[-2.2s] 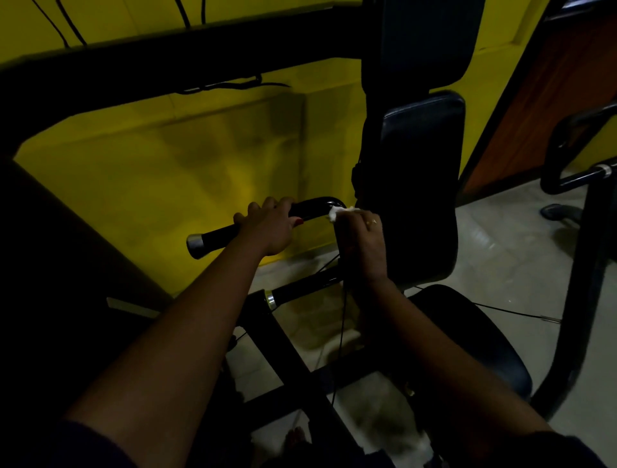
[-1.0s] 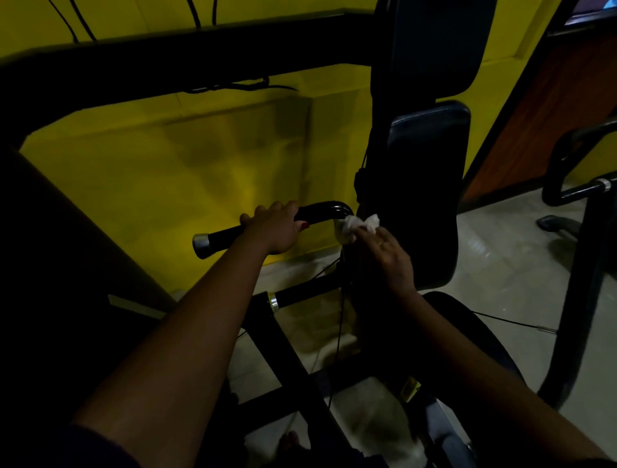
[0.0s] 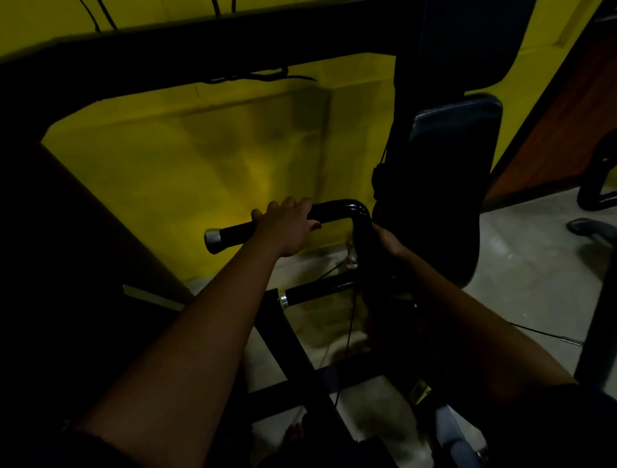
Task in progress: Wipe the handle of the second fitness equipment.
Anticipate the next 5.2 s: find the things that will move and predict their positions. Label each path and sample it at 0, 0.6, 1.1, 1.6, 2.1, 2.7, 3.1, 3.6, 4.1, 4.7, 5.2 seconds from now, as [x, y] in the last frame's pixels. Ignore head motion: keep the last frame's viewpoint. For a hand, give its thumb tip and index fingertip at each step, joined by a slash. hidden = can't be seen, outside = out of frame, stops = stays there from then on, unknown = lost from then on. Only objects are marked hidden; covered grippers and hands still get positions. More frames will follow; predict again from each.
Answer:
white crumpled wipe: [352, 255] [380, 249] [375, 279] [351, 267] [353, 264] [377, 263] [361, 250] [340, 232] [335, 217] [336, 272] hidden
left hand: [316, 218]/[310, 203] [315, 218]/[310, 202] [314, 218]/[310, 203] [315, 218]/[310, 204] [316, 218]/[309, 203] [315, 217]/[308, 203] [315, 218]/[309, 203] [308, 210]/[314, 195] [308, 208]/[313, 196] [305, 210]/[316, 197] [304, 211]/[312, 198]
right hand: [365, 220]/[352, 237] [381, 251]/[378, 259] [363, 286]/[360, 281] [356, 276]/[357, 274] [349, 278]/[347, 270] [346, 284]/[347, 273] [354, 243]/[360, 242] [336, 235]/[327, 228] [328, 225]/[327, 212] [346, 284]/[343, 276] [335, 274]/[336, 269]

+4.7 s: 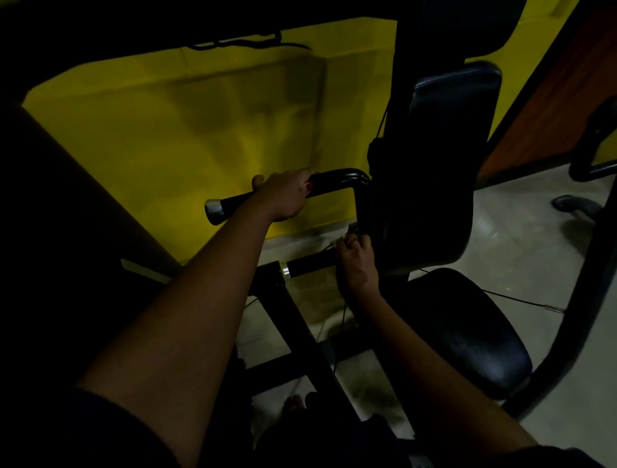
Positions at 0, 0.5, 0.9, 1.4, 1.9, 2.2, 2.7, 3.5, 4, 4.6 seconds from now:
white crumpled wipe: [336, 244] hidden hidden hidden hidden [337, 241] [362, 249] [333, 245] [354, 261] [278, 267]
right hand: [347, 255]/[343, 248] [336, 247]/[336, 242] [285, 265]/[293, 264] [283, 279]/[286, 277] [324, 246]/[327, 247] [348, 265]/[342, 247] [369, 261]/[374, 259] [330, 258]/[330, 253] [344, 265]/[340, 261] [272, 279]/[274, 273]

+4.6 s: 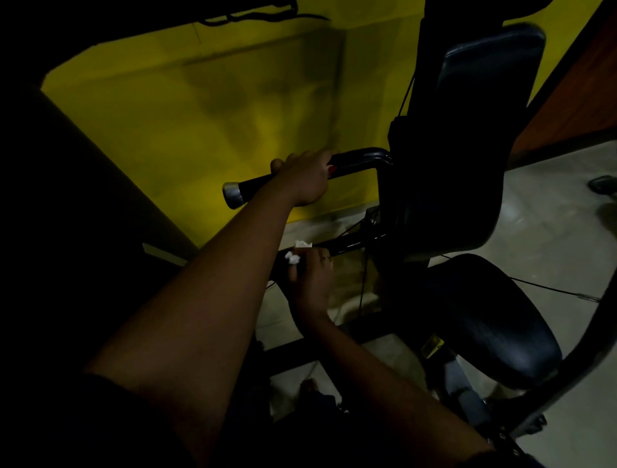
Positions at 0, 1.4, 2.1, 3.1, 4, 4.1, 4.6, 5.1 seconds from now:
white crumpled wipe: [297, 252] [404, 227] [397, 221] hidden [306, 236] [305, 238] [303, 266] [344, 239]
right hand: [291, 264]/[293, 258] [389, 230]/[388, 227] [374, 236]/[378, 230] [302, 252]/[303, 252] [311, 264]/[306, 250] [315, 264]/[309, 254] [318, 269]/[309, 262] [363, 241]/[358, 230]

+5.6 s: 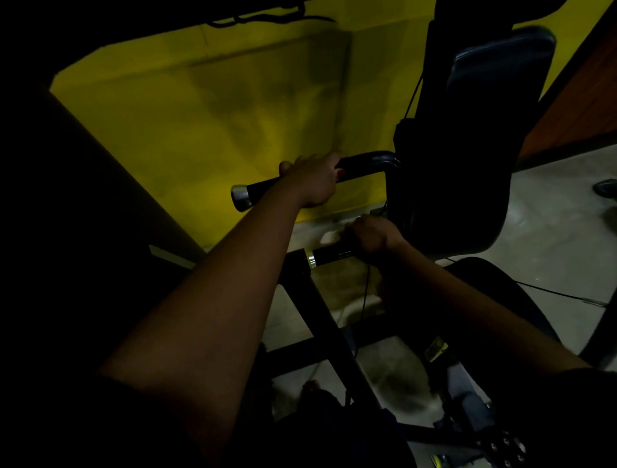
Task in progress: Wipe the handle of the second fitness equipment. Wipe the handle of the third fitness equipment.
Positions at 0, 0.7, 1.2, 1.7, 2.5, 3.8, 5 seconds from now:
white crumpled wipe: [333, 236] [403, 233] [358, 263] [474, 271] hidden hidden outside
left hand: [335, 168]/[342, 152] [336, 167]/[342, 153] [333, 181]/[341, 158] [459, 265]/[460, 259] unknown
right hand: [340, 238]/[346, 238] [395, 243]/[397, 231] [363, 268]/[366, 265] [470, 278]/[469, 263] unknown

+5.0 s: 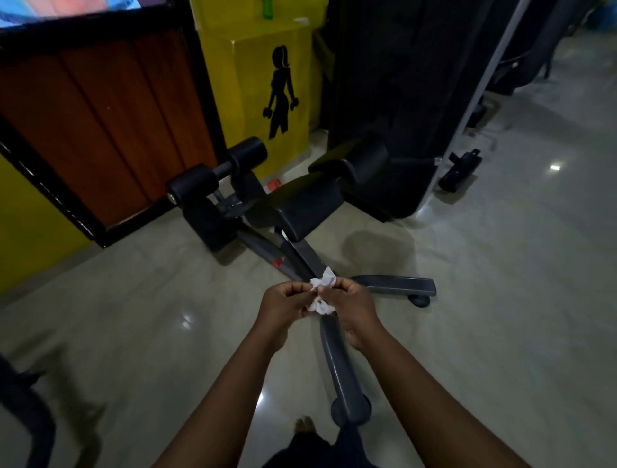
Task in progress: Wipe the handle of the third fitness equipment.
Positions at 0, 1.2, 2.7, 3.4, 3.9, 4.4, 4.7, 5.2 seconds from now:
white crumpled wipe: [323, 291] [281, 251] [294, 251] [284, 241] [281, 237] [281, 237] [283, 242] [317, 267]
left hand: [314, 293]/[315, 293] [297, 278]/[315, 284] [294, 287]/[291, 285] [277, 296]/[280, 296] [233, 258]/[238, 256] [263, 210]/[263, 210] [287, 211]/[296, 206] [284, 223]/[300, 220]
right hand: [319, 290]/[317, 287] [286, 256]/[282, 247] [293, 260]/[287, 249] [280, 258]/[279, 250] [279, 259]/[277, 247] [275, 256]/[275, 259] [281, 252]/[283, 249] [294, 267]/[295, 262]

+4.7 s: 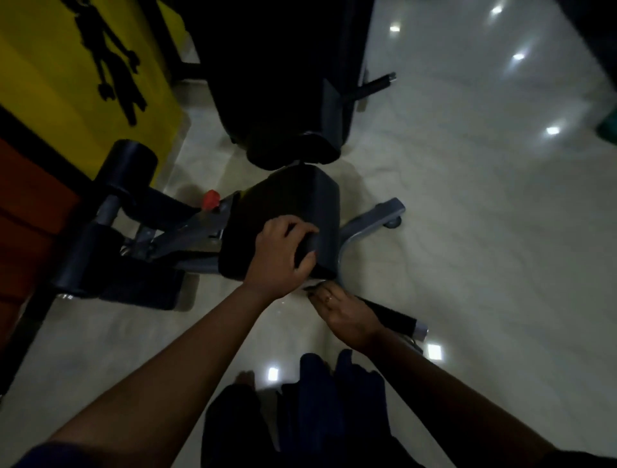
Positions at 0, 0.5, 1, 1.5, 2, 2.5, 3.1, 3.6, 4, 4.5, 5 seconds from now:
white crumpled wipe: [313, 287] [383, 298] [431, 320] [431, 311] [396, 314] [425, 337] [425, 354] [420, 313] [437, 320] [416, 314] [394, 306]
left hand: [313, 255]/[312, 237] [313, 270]/[327, 253] [336, 276]/[344, 260] [327, 299]/[336, 289] [330, 297]/[333, 285] [334, 290]/[331, 285] [333, 293]/[334, 285] [330, 293]/[333, 284] [331, 297]/[338, 285] [332, 297]/[339, 285] [339, 292]/[349, 289]
right hand: [324, 304]/[316, 294] [349, 311]/[347, 305] [398, 331]/[390, 317] [399, 335]/[413, 319] [389, 341]/[407, 320] [406, 353]/[423, 350] [405, 348]/[401, 341] [421, 327]/[426, 322] [427, 319]/[419, 326] [431, 323]/[428, 324] [383, 328]/[395, 314]

